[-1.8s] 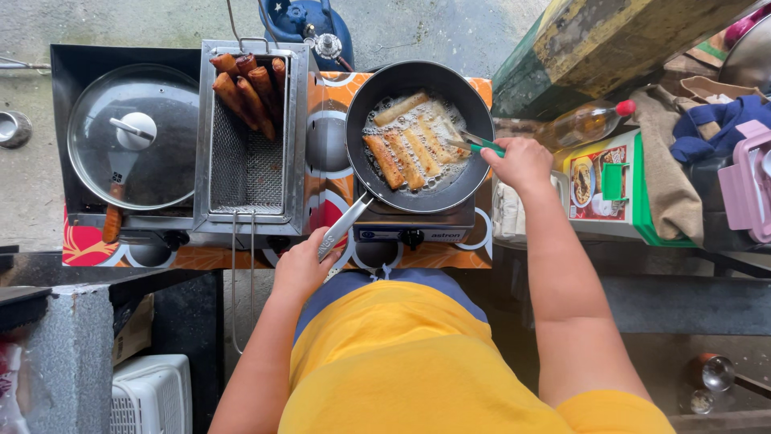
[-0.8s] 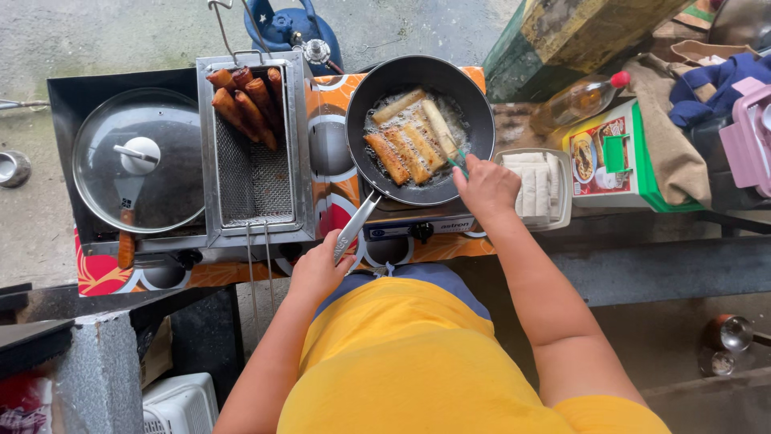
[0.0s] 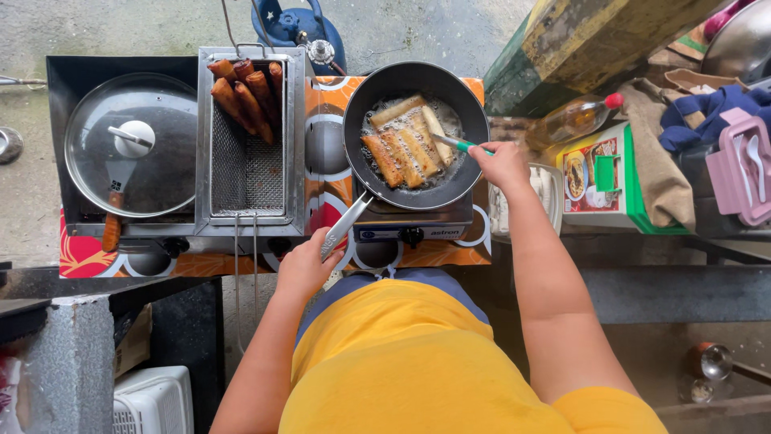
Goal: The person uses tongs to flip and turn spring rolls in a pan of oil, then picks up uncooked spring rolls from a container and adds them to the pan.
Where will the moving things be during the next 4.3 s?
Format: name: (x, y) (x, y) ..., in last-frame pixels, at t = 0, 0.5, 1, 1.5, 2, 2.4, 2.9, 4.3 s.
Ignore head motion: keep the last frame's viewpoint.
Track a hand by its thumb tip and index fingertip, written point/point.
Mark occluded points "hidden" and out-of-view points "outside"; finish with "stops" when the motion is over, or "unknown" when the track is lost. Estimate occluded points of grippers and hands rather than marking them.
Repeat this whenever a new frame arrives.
green-handled metal tongs: (460, 145) (472, 145) (467, 135) (459, 139) (474, 152) (474, 146) (471, 145) (405, 104)
pale golden spring roll: (437, 135) (450, 125) (442, 130) (440, 130) (437, 131) (438, 122) (441, 120) (437, 134)
right hand: (471, 150)/(479, 150) (470, 151)/(482, 143) (467, 141)/(475, 137) (461, 145)/(468, 141) (478, 161)/(484, 158) (473, 152)/(481, 149) (471, 152)/(484, 155) (420, 110)/(423, 109)

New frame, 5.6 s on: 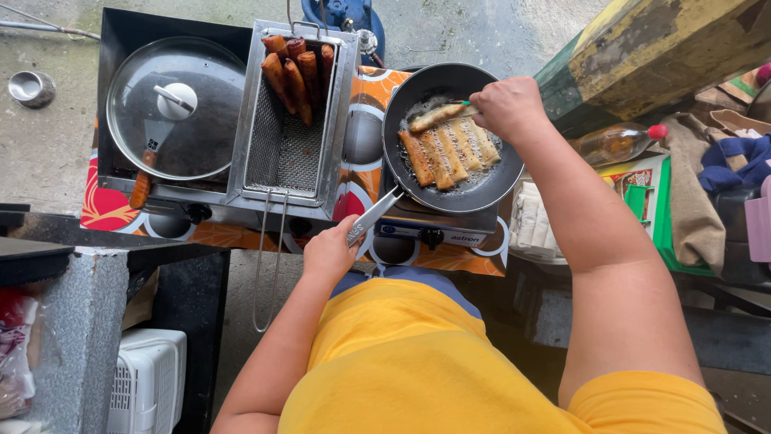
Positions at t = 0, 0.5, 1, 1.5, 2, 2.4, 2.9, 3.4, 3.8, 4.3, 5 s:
green-handled metal tongs: (469, 106) (467, 93) (452, 100) (462, 103) (550, 137) (517, 205) (460, 203) (442, 192) (458, 185) (448, 182) (440, 180)
right hand: (476, 117)/(480, 110) (471, 107)/(481, 97) (464, 112)/(465, 106) (470, 115)/(468, 102) (545, 164)/(570, 139) (514, 223)/(530, 207) (453, 208)/(469, 201) (439, 199)/(456, 204) (469, 189)/(471, 199) (449, 187)/(459, 183) (438, 188)/(456, 189)

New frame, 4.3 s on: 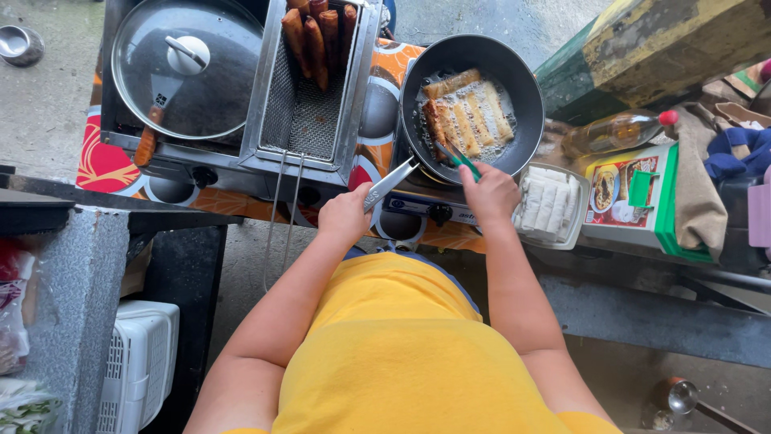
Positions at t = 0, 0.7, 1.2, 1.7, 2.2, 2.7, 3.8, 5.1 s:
green-handled metal tongs: (461, 162) (454, 160) (452, 164) (465, 157) (474, 159) (512, 191) (461, 161) (464, 176)
left hand: (370, 206)/(371, 189) (370, 206)/(371, 189) (371, 207)/(370, 190) (370, 207)/(370, 189) (373, 210)/(370, 184) (375, 209)/(360, 182) (430, 300)/(441, 246) (365, 215)/(357, 181)
right hand: (463, 166)/(472, 164) (452, 167)/(469, 170) (450, 172)/(465, 174) (460, 165)/(475, 164) (472, 166)/(486, 166) (514, 206)/(528, 198) (461, 175)/(470, 172) (462, 182)/(474, 185)

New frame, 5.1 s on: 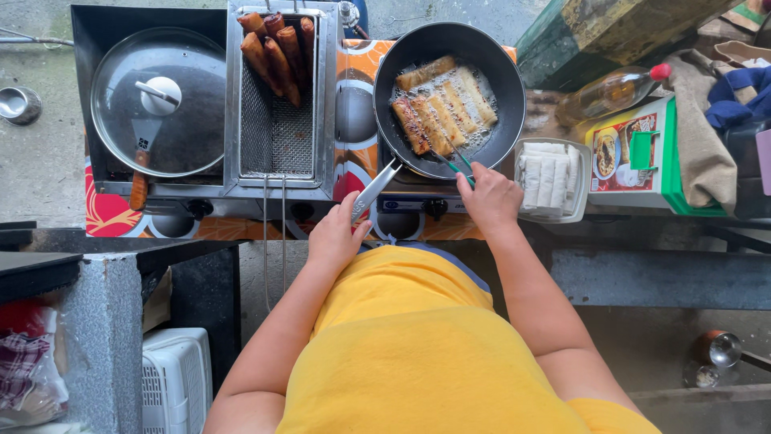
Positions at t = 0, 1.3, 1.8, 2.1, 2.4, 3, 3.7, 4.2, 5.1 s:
green-handled metal tongs: (461, 168) (473, 157) (468, 159) (460, 160) (471, 155) (482, 141) (370, 178) (284, 166) (284, 164)
left hand: (370, 224)/(357, 192) (372, 218)/(360, 195) (372, 219)/(359, 196) (373, 219)/(360, 196) (372, 219)/(359, 196) (372, 218)/(359, 197) (368, 227)/(357, 196) (349, 243)/(353, 219) (368, 215)/(346, 196)
right hand: (461, 174)/(473, 175) (480, 167)/(486, 166) (471, 166)/(480, 166) (462, 171)/(473, 169) (471, 165)/(479, 164) (479, 162)/(492, 155) (373, 200)/(383, 171) (284, 180)/(304, 173) (541, 214)/(539, 223)

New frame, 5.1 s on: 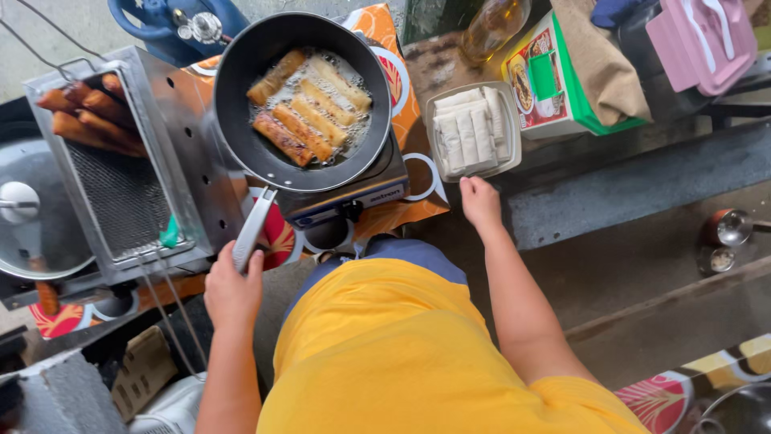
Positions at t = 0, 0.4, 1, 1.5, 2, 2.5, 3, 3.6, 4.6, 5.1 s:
white uncooked spring roll: (498, 118) (498, 118) (480, 132) (483, 125) (473, 88) (340, 64) (318, 61) (333, 66) stops
left hand: (260, 254)/(233, 242) (263, 255)/(230, 248) (264, 247)/(228, 242) (257, 244)/(226, 238) (250, 247)/(222, 235) (245, 262)/(213, 241) (246, 268)/(215, 244) (243, 269)/(217, 245) (240, 269)/(222, 243) (241, 269)/(234, 244)
right hand: (464, 178)/(467, 186) (478, 150)/(492, 139) (476, 152)/(489, 147) (493, 127)/(491, 133) (500, 115)/(476, 114) (359, 77)/(363, 66) (337, 66)/(340, 53) (334, 53)/(343, 57) (221, 256)/(237, 235) (143, 258)/(160, 233)

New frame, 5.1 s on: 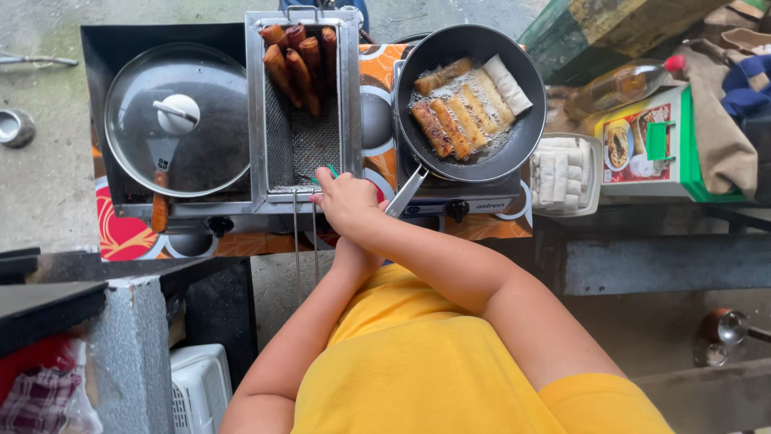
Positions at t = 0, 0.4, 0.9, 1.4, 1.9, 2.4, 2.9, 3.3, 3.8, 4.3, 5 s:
green-handled metal tongs: (323, 176) (322, 173) (525, 149) (499, 159) (508, 150) (496, 151) (466, 172) (433, 176) (430, 167) (416, 167) (387, 187)
white uncooked spring roll: (560, 177) (560, 177) (560, 177) (560, 177) (560, 177) (560, 177) (560, 177) (556, 172) (553, 167) (601, 123) (461, 144)
left hand: (388, 233)/(387, 209) (388, 235)/(387, 214) (397, 220)/(382, 200) (402, 216)/(387, 199) (405, 215)/(387, 198) (474, 210)/(467, 200) (495, 180)/(500, 188) (463, 182)/(470, 186) (456, 173)/(463, 180) (438, 182)/(445, 187) (401, 201)/(412, 205)
right hand: (312, 197)/(332, 179) (322, 188)/(332, 186) (547, 168)/(531, 159) (509, 166)/(514, 159) (519, 161)/(525, 152) (522, 170)/(535, 146) (567, 186)/(568, 178) (548, 185)/(563, 179) (544, 180)/(554, 179) (604, 134)/(614, 131) (482, 130)/(487, 130)

